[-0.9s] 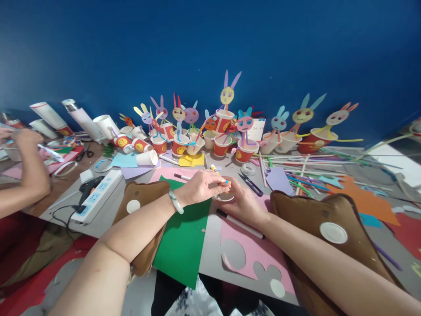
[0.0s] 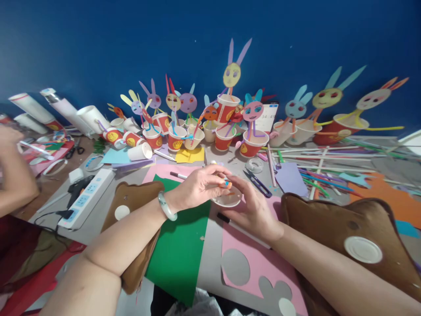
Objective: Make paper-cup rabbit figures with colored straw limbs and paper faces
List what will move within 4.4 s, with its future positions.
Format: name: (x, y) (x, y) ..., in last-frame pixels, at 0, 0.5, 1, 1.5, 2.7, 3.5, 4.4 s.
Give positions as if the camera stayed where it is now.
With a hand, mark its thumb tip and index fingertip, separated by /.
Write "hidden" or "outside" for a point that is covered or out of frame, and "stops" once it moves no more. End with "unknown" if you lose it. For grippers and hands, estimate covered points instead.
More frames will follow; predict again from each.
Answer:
white paper cup with orange and blue straws: (227, 197) (215, 188) (215, 188) (218, 189) (219, 189) (219, 195) (220, 195)
left hand: (230, 192)/(232, 193) (222, 174)/(221, 178) (221, 177)/(217, 180) (221, 189)/(218, 191) (226, 178)/(227, 184) (230, 181)/(222, 189) (226, 198)/(228, 189)
right hand: (221, 204)/(226, 177) (220, 198)/(226, 175) (218, 198)/(219, 183) (219, 202)/(218, 182) (223, 201)/(218, 179) (228, 185)/(230, 187) (230, 182)/(237, 186)

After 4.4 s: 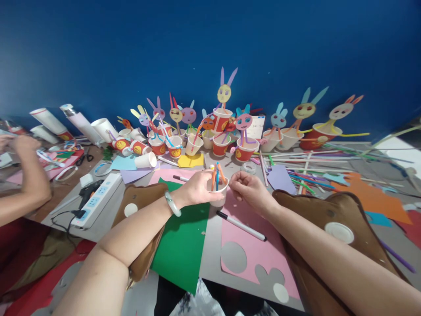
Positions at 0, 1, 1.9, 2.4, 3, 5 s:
white paper cup with orange and blue straws: (218, 191) (212, 199) (211, 202) (214, 207) (224, 186) (226, 193)
left hand: (223, 194)/(225, 186) (218, 168)/(220, 171) (221, 175)/(223, 176) (229, 187)/(232, 187) (226, 204)/(228, 176) (230, 208)/(233, 181)
right hand: (226, 181)/(232, 184) (223, 191)/(222, 193) (221, 188)/(220, 186) (219, 197)/(221, 202) (231, 180)/(225, 186) (242, 192)/(236, 196)

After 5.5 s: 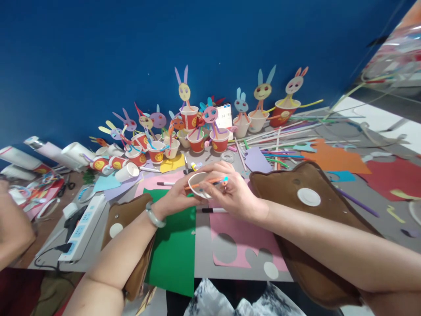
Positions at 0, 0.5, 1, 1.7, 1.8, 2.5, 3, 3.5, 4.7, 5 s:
white paper cup with orange and blue straws: (199, 185) (201, 183) (205, 191) (206, 194) (207, 195) (205, 192) (202, 185) (193, 176) (192, 194) (197, 202)
left hand: (210, 203)/(211, 176) (206, 190)/(210, 169) (208, 199)/(212, 187) (207, 205)/(211, 191) (207, 207)/(212, 192) (209, 209)/(213, 191) (204, 197)/(210, 180) (197, 185)/(202, 163) (186, 168)/(187, 170) (197, 178)/(196, 176)
right hand: (200, 183)/(199, 187) (208, 162)/(210, 165) (204, 168)/(211, 175) (204, 167)/(206, 176) (204, 167)/(205, 175) (202, 171)/(206, 174) (207, 163)/(206, 163) (205, 168)/(204, 168) (204, 181)/(205, 184) (201, 179)/(205, 182)

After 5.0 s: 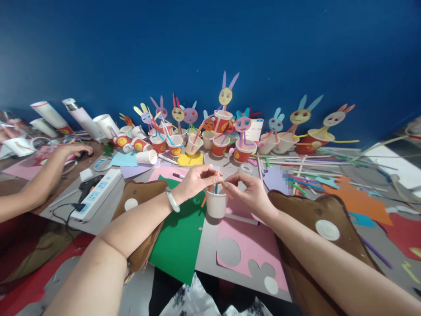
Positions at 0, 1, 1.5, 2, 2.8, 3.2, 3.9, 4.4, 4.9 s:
white paper cup with orange and blue straws: (216, 201) (220, 206) (223, 209) (226, 208) (222, 206) (219, 200) (218, 192) (217, 192) (210, 183)
left hand: (224, 179)/(221, 177) (229, 187)/(228, 183) (231, 192)/(230, 189) (234, 193)/(227, 184) (232, 192)/(223, 185) (225, 178)/(220, 179) (220, 173)/(218, 175) (219, 169)/(220, 176) (210, 160)/(211, 165)
right hand: (224, 181)/(226, 186) (225, 184)/(229, 186) (231, 187)/(235, 195) (233, 185)/(232, 190) (225, 179)/(229, 185) (220, 186)/(225, 172) (218, 196)/(216, 181) (215, 197)/(215, 182) (212, 199)/(221, 167)

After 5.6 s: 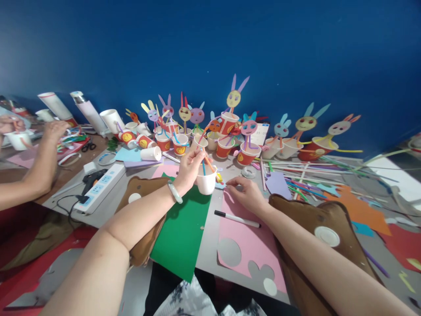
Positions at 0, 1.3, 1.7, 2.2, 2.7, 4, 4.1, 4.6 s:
white paper cup with orange and blue straws: (207, 179) (207, 189) (213, 194) (216, 197) (214, 194) stops
yellow glue stick: (219, 178) hidden (228, 160) (228, 160) (249, 159) (235, 180) (232, 184) (230, 184)
left hand: (206, 150)/(206, 157) (216, 158)/(215, 166) (225, 168)/(225, 174) (232, 179)/(231, 181) (228, 173)/(228, 178) (229, 176)/(227, 181) stops
right hand: (229, 186)/(227, 186) (220, 176)/(219, 167) (231, 169)/(222, 166) (226, 169)/(225, 172) (238, 164)/(241, 156) (229, 181)/(227, 174) (228, 182)/(224, 177) (228, 183)/(223, 177)

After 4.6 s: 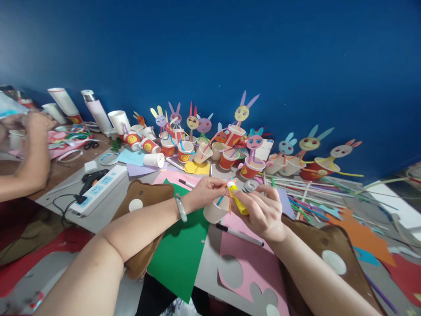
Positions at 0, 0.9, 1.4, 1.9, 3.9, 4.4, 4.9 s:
white paper cup with orange and blue straws: (216, 208) (216, 205) (215, 206) (212, 204) hidden hidden outside
yellow glue stick: (237, 198) (246, 190) (238, 198) (234, 190) hidden (134, 243) hidden
black hot glue gun: (93, 178) (93, 178) (93, 178) (93, 178) (74, 175) outside (76, 202)
right hand: (235, 197)/(231, 191) (239, 190)/(238, 186) (234, 194)/(232, 189) (235, 189)/(232, 186) (75, 184)/(77, 176) outside/(21, 129) (72, 243)/(101, 208)

